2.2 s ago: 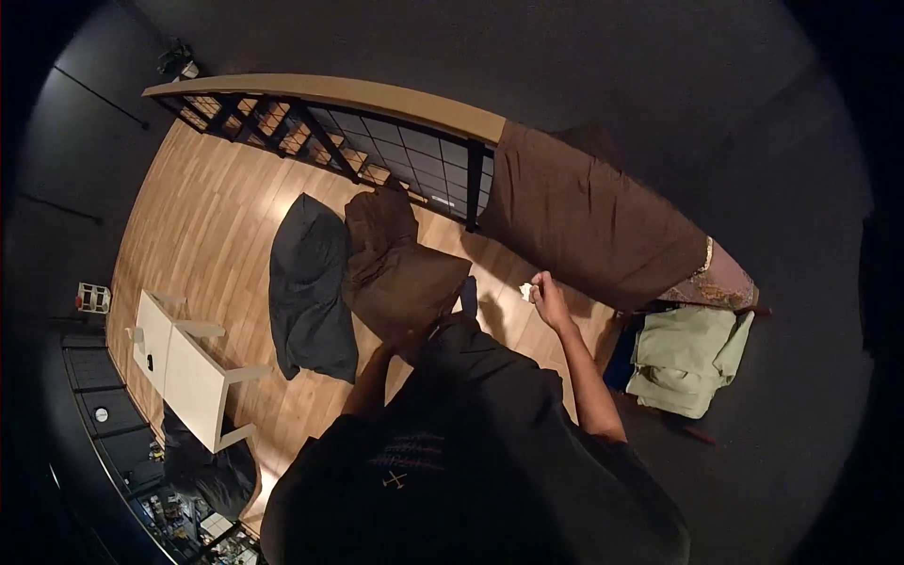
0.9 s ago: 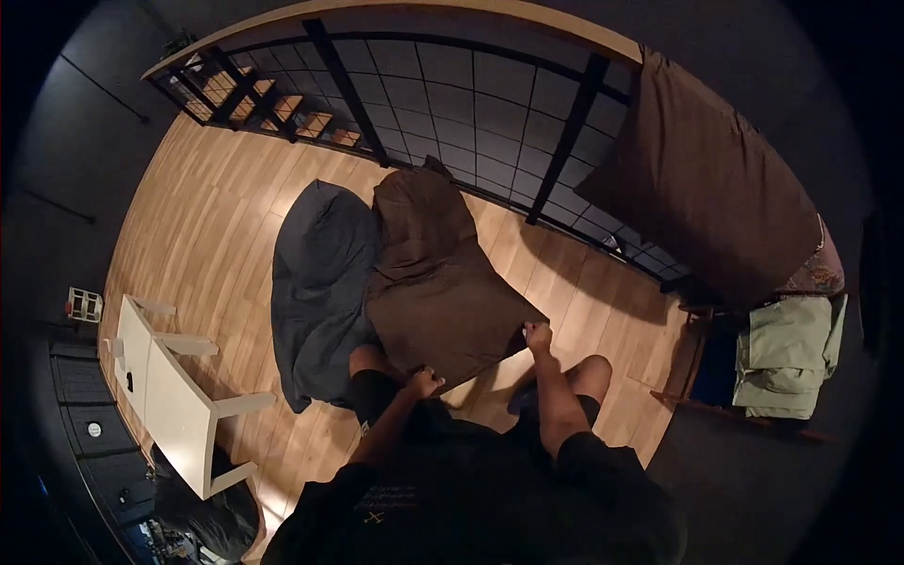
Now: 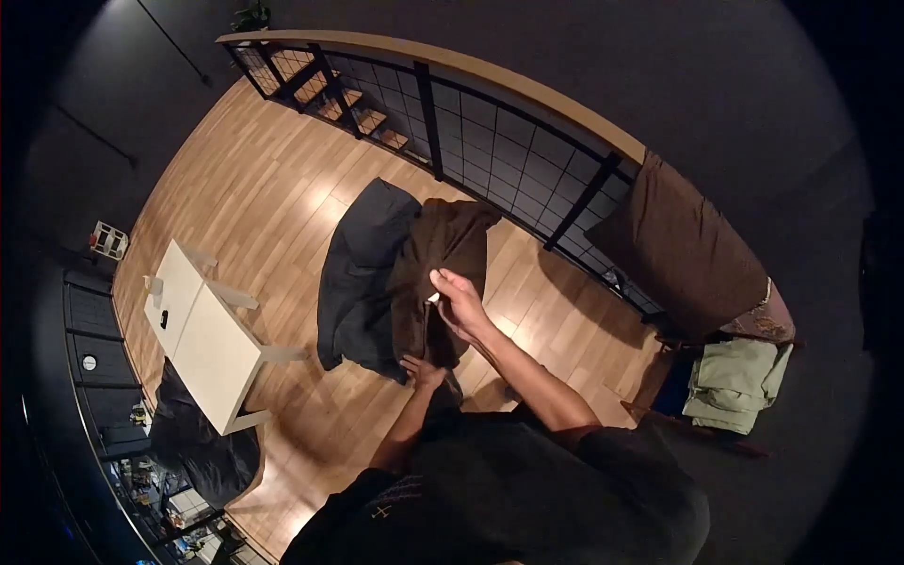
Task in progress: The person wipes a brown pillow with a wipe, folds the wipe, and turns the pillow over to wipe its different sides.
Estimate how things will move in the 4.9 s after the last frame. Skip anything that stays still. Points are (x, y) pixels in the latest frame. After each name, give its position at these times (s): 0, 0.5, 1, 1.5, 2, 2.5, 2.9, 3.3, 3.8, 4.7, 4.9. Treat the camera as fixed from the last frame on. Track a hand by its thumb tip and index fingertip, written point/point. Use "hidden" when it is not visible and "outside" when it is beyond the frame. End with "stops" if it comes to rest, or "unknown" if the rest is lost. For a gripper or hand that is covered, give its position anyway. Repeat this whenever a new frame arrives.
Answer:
brown pillow: (435, 275) (437, 240) (488, 229) (575, 74) (547, 156) (561, 147) (547, 141) (552, 147) (551, 145) (554, 142) (551, 150)
small white wipe: (432, 298) (612, 215) (711, 230) (757, 54) (655, 171) (679, 150) (554, 100) (588, 102) (582, 118) (636, 176) (617, 207)
left hand: (448, 362)/(406, 357) (276, 263)/(265, 251) (401, 97)/(368, 76) unknown
right hand: (434, 278)/(425, 281) (628, 193)/(610, 189) (731, 220)/(717, 215) (764, 55)/(754, 57) (644, 163)/(648, 175) (670, 145)/(673, 153) (562, 107)/(562, 96) (590, 107)/(594, 103) (587, 123)/(587, 119) (635, 176)/(641, 179) (620, 201)/(619, 204)

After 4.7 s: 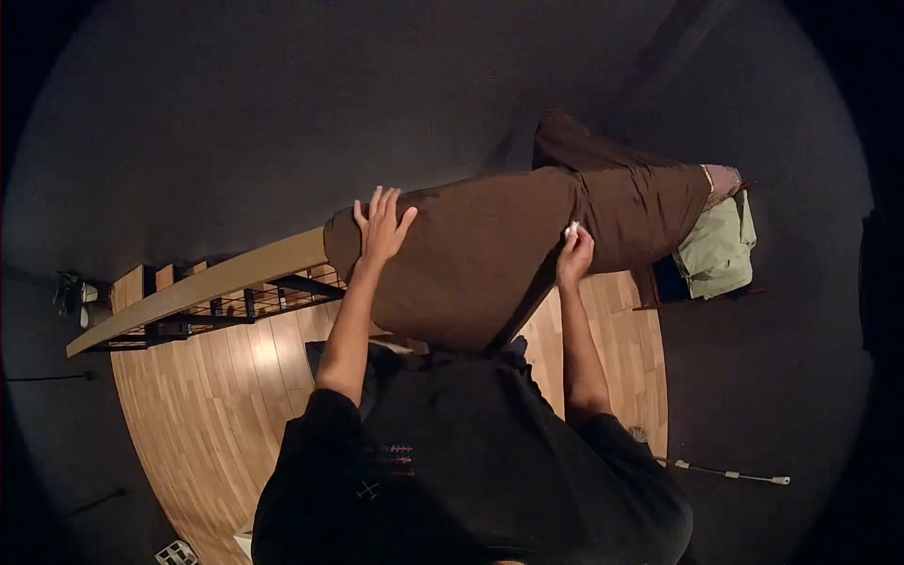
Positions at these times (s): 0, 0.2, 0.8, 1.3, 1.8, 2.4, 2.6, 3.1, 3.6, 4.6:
brown pillow: (459, 247) (456, 248) (466, 245) (482, 218) (513, 235) (495, 256) (495, 259) (502, 256) (478, 248) (487, 257)
small white wipe: (571, 230) (562, 258) (587, 226) (627, 149) (618, 193) (605, 241) (610, 256) (583, 228) (523, 210) (548, 235)
left hand: (414, 212)/(395, 190) (336, 266)/(317, 264) (383, 266)/(381, 248) (311, 206)/(342, 178) (432, 185)/(435, 200) (386, 279)/(402, 270) (367, 275)/(380, 272) (457, 226)/(417, 200) (428, 225)/(401, 203) (436, 272)/(408, 250)
right hand: (571, 233)/(576, 227) (562, 252)/(560, 250) (575, 226)/(570, 224) (625, 150)/(615, 156) (608, 169)/(594, 171) (609, 248)/(606, 249) (609, 257)/(607, 257) (588, 232)/(589, 226) (516, 233)/(521, 210) (545, 261)/(551, 234)

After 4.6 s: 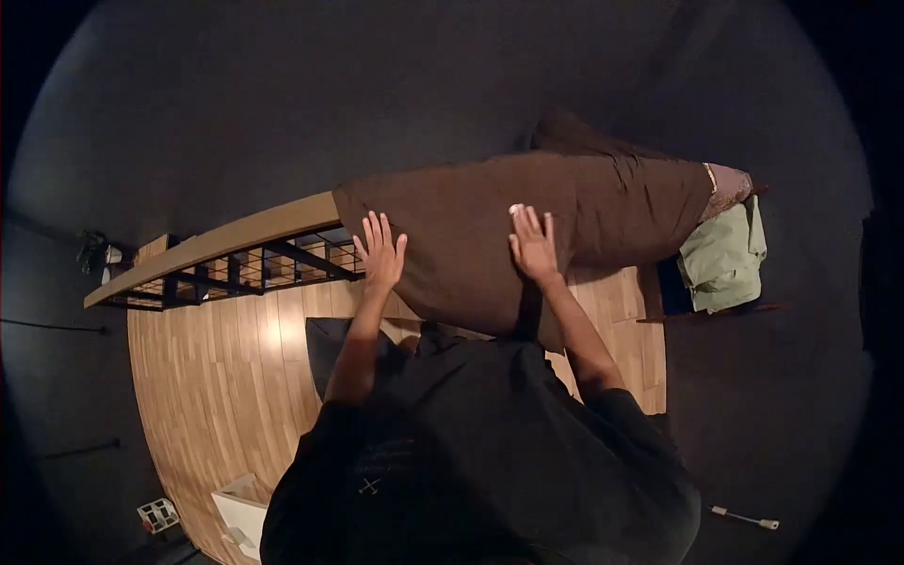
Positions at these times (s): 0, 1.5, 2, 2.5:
small white wipe: (516, 210) (451, 415) (451, 474) (504, 464)
left hand: (404, 237)/(381, 215) (397, 446)/(400, 440) (446, 479)/(447, 467) (505, 471)/(506, 461)
right hand: (512, 237)/(518, 210) (456, 419)/(452, 417) (463, 471)/(459, 469) (514, 471)/(514, 469)

